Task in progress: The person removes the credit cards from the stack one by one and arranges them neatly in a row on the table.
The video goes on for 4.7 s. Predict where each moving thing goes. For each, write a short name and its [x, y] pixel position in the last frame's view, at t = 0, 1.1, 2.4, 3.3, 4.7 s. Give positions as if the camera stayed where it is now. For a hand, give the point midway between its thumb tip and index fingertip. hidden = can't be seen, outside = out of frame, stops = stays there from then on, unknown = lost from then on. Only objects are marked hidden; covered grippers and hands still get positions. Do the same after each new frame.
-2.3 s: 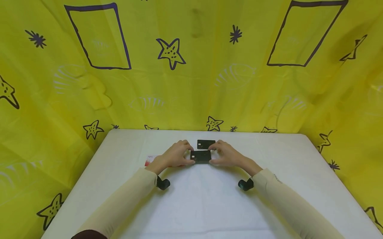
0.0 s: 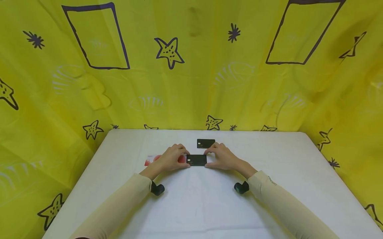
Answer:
left hand: [193, 161] [193, 161] [193, 161] [195, 147] [200, 142]
right hand: [207, 161] [207, 162] [207, 162] [213, 152] [215, 142]

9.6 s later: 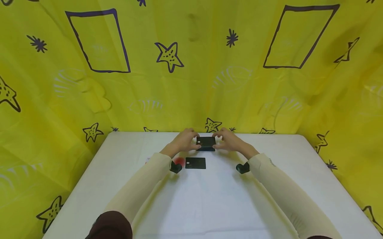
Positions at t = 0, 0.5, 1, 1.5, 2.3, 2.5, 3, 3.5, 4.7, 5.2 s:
black credit card: [206, 141] [207, 142] [211, 144] [215, 147] [219, 155] [218, 156] [217, 159] [216, 161] stops
left hand: [203, 143] [204, 144] [207, 147] [211, 150] [215, 156] [214, 158] [213, 161] [212, 163] stops
right hand: [216, 143] [217, 144] [221, 146] [224, 149] [229, 156] [229, 158] [228, 161] [227, 162] stops

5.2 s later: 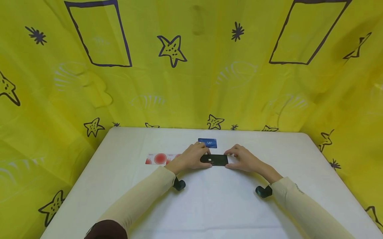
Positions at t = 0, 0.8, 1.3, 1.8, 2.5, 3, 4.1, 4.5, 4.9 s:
right hand: [228, 161] [228, 161] [228, 162] [228, 162] [228, 162] [228, 162] [230, 152] [228, 150] [225, 147]

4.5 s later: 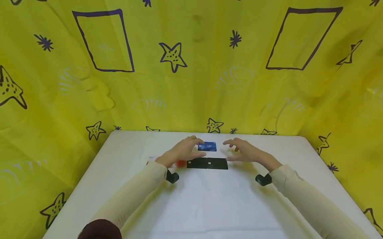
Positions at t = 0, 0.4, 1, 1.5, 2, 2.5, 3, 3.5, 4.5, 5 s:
right hand: [228, 152] [225, 150] [218, 146] stops

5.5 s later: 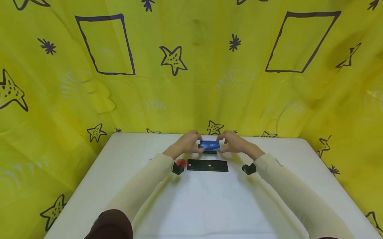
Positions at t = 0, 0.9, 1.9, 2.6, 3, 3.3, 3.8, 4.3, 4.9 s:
blue credit card: [210, 145] [216, 148] [228, 155] [235, 159] [238, 161] [239, 163] [239, 165] stops
left hand: [206, 147] [211, 149] [223, 156] [230, 160] [233, 163] [234, 164] stops
right hand: [220, 147] [226, 150] [240, 157] [246, 161] [249, 163] [251, 165] [250, 166] stops

